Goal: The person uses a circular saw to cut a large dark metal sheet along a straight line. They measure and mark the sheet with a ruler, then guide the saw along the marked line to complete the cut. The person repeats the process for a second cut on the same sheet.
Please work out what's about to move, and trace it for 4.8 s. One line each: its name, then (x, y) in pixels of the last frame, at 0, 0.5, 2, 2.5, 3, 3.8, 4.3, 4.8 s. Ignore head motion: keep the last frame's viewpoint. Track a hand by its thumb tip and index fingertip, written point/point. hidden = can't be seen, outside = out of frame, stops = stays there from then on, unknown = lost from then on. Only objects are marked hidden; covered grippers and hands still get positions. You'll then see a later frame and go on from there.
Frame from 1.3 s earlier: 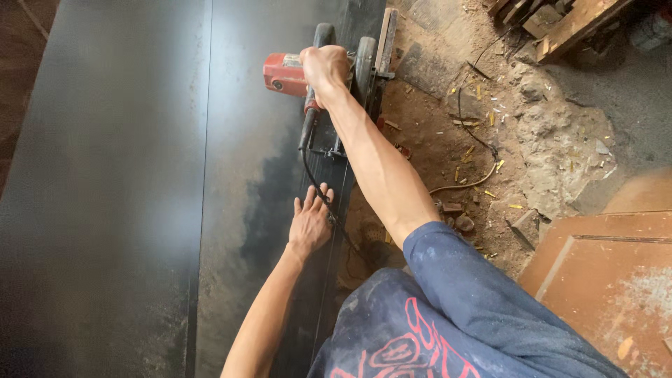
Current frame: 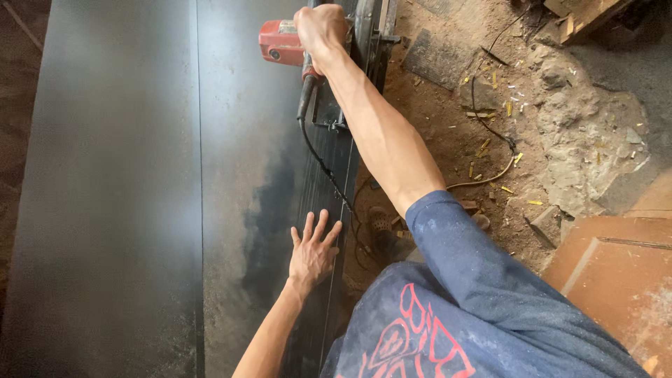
red circular saw: (317, 47) (318, 34) outside hidden hidden outside outside outside
left hand: (335, 254)/(339, 223) (340, 221)/(335, 195) (352, 179)/(347, 155) (352, 179)/(348, 155) (369, 146)/(353, 113) (371, 138)/(363, 103) (367, 129)/(362, 103) (374, 47)/(379, 25)
right hand: (305, 25)/(310, 31) (307, 12)/(310, 17) outside unknown

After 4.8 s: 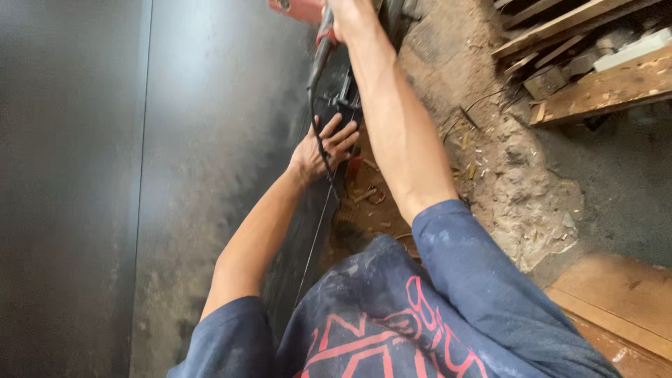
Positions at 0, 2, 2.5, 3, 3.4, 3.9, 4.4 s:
red circular saw: (328, 21) hidden hidden outside outside (529, 53) (439, 125)
left hand: (347, 156)/(356, 133) (341, 163)/(351, 141) (345, 163)/(356, 140) (348, 162)/(357, 140) (346, 163)/(355, 140) (398, 141)/(394, 120) (437, 141)/(427, 136)

